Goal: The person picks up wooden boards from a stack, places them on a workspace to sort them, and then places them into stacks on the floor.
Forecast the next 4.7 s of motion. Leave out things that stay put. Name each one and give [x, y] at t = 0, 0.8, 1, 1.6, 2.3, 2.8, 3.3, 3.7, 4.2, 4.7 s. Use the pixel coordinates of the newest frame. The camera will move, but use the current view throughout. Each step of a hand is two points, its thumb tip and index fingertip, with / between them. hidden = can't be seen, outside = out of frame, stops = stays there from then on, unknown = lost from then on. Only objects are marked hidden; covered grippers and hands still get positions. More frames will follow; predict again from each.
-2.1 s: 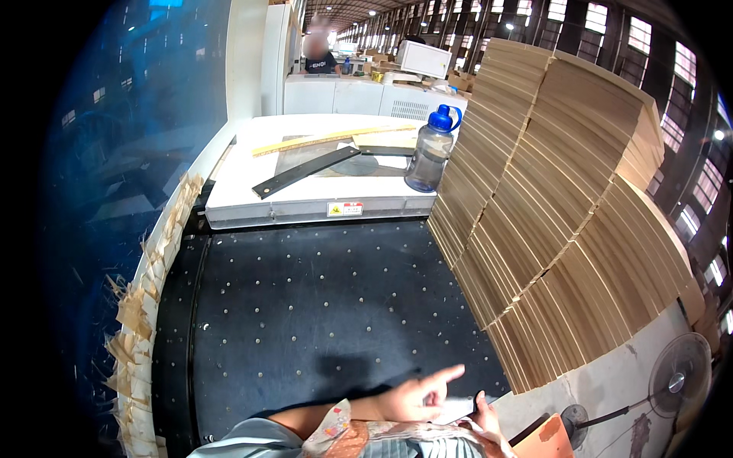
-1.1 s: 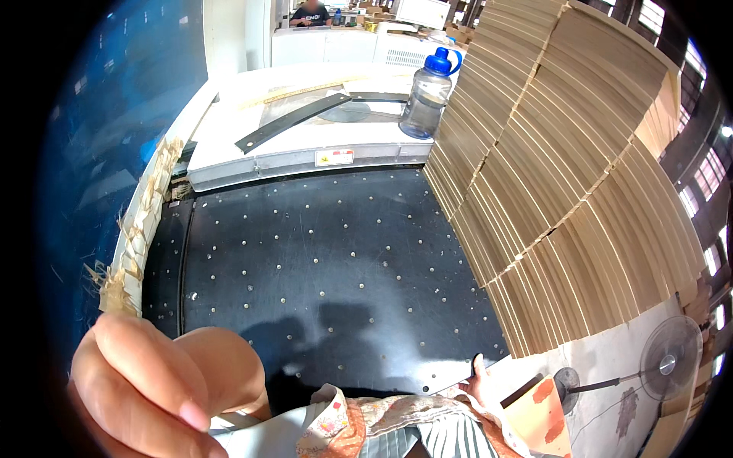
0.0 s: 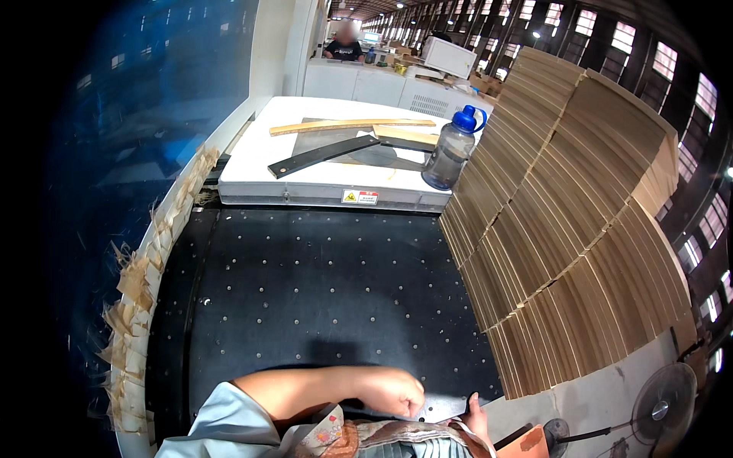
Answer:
light oak board: [669, 246] [669, 246] [669, 246] [669, 246] [669, 246] [669, 246] [663, 245] [666, 250] [640, 330] [416, 328]
left hand: [408, 415]/[408, 415] [396, 418]/[397, 417] [394, 419]/[396, 419] [390, 404]/[396, 407] [408, 402]/[410, 401] [396, 396]/[397, 398] [396, 398]/[398, 398] [403, 391]/[407, 392] [467, 361]/[510, 341] [321, 373]/[338, 344]
right hand: [477, 393]/[465, 397] [476, 393]/[462, 396] [476, 394]/[462, 396] [471, 393]/[461, 398] [648, 368]/[658, 352] [658, 285]/[682, 279] [665, 285]/[678, 282] [671, 292]/[682, 287] [569, 392]/[596, 388] [434, 408]/[431, 397]

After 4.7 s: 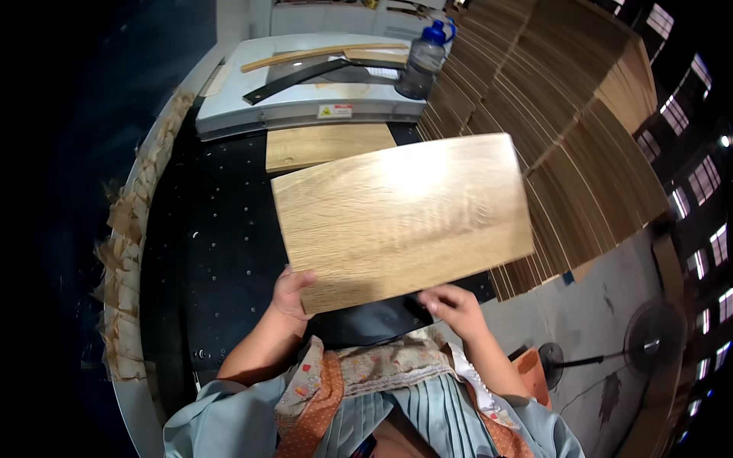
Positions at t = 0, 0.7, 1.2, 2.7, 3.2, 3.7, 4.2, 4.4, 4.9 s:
light oak board with drilled holes: [329, 144] [329, 144] [330, 138] [335, 265] stops
light oak board: [403, 220] [382, 227] [389, 197] [341, 182] [314, 155] [303, 170] [237, 157] stops
left hand: [312, 275]/[328, 247] [266, 222]/[278, 215] [304, 183]/[295, 164] [296, 189]/[299, 183] [277, 140]/[274, 116] [358, 202]/[353, 175] [274, 178]/[268, 152] [267, 180]/[261, 154] [295, 175]/[280, 157]
right hand: [430, 309]/[426, 297] [415, 264]/[402, 249] [436, 248]/[423, 230] [355, 187]/[342, 189] [453, 303]/[456, 288] [454, 313]/[455, 299] [460, 319]/[462, 305] [455, 314]/[458, 302] [451, 312]/[452, 298]

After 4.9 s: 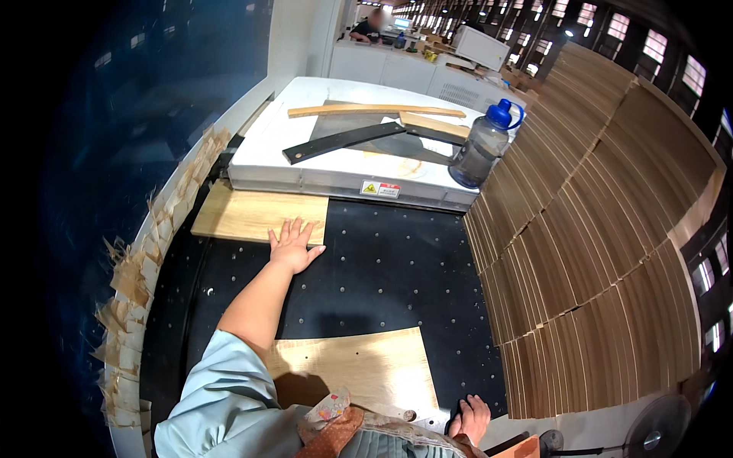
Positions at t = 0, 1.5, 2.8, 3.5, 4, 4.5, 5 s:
light oak board with drilled holes: [353, 369] [353, 369] [345, 366] [361, 363] [369, 374] [366, 371] [361, 366]
left hand: [323, 249]/[310, 224] [359, 324]/[364, 291] [304, 352]/[286, 314] [290, 348]/[296, 339] [285, 337]/[289, 336] [275, 323]/[276, 306] [277, 311]/[280, 299]
right hand: [458, 417]/[462, 404] [458, 413]/[459, 402] [455, 401]/[463, 386] [467, 409]/[462, 396] [466, 405]/[459, 395] [462, 394]/[462, 386] [457, 393]/[464, 385]

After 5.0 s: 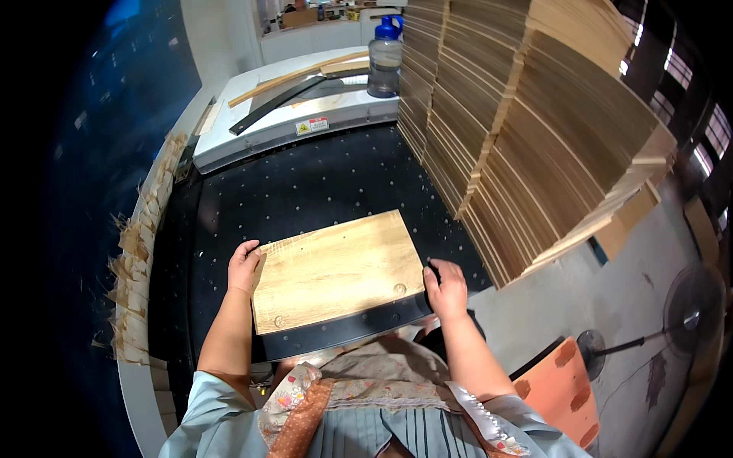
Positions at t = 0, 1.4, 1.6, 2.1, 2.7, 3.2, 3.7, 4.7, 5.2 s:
left hand: [256, 250]/[256, 241] [273, 258]/[270, 253] stops
right hand: [428, 271]/[433, 262] [443, 274]/[443, 271] stops

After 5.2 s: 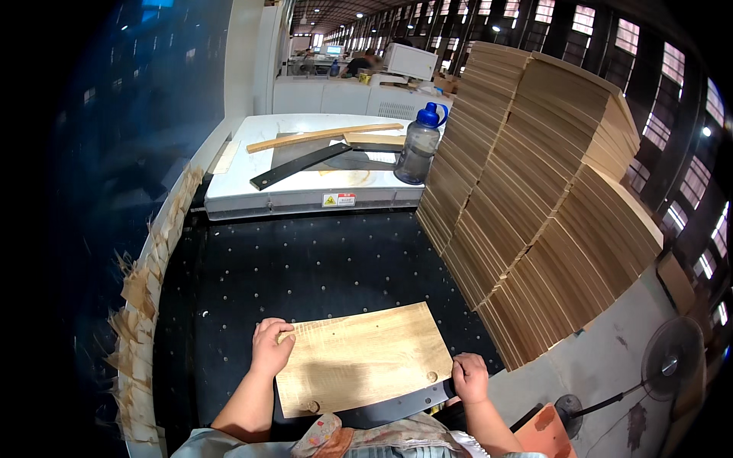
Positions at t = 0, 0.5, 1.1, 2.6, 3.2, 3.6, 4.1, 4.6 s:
light oak board with drilled holes: [363, 360] [362, 358] [364, 359] [357, 364] [369, 373] [376, 380] [459, 380] [494, 448]
left hand: [292, 339]/[289, 331] [293, 338]/[290, 330] [296, 339]/[291, 329] [293, 342]/[289, 331] [302, 353]/[300, 341] [284, 367]/[276, 340] [349, 368]/[368, 356] [509, 410]/[507, 412]
right hand: [457, 363]/[456, 361] [458, 363]/[456, 360] [458, 363]/[458, 361] [448, 386]/[452, 376] [430, 406]/[419, 403] [435, 417]/[431, 399] [512, 431]/[512, 407] outside

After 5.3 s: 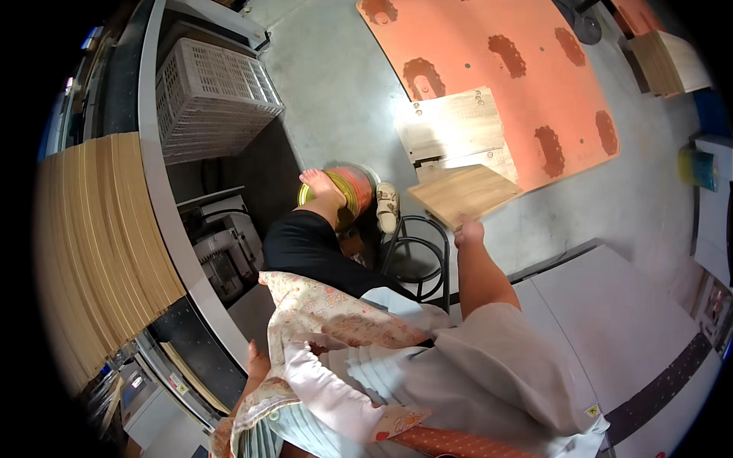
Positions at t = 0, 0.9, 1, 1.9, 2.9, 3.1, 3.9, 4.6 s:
light oak board: [192, 376] [192, 376] [192, 376] [192, 376] [239, 394] [253, 394] outside outside
light oak board: hidden hidden hidden hidden hidden hidden [113, 415] [217, 428]
left hand: [268, 363]/[266, 356] [268, 365]/[266, 362] [276, 364]/[273, 362] [237, 370]/[219, 371] [289, 417]/[285, 418] [284, 413]/[273, 418] outside/[194, 440] outside/[277, 441]
right hand: [460, 211]/[464, 208] [425, 248]/[427, 250] [427, 244]/[431, 244] unknown

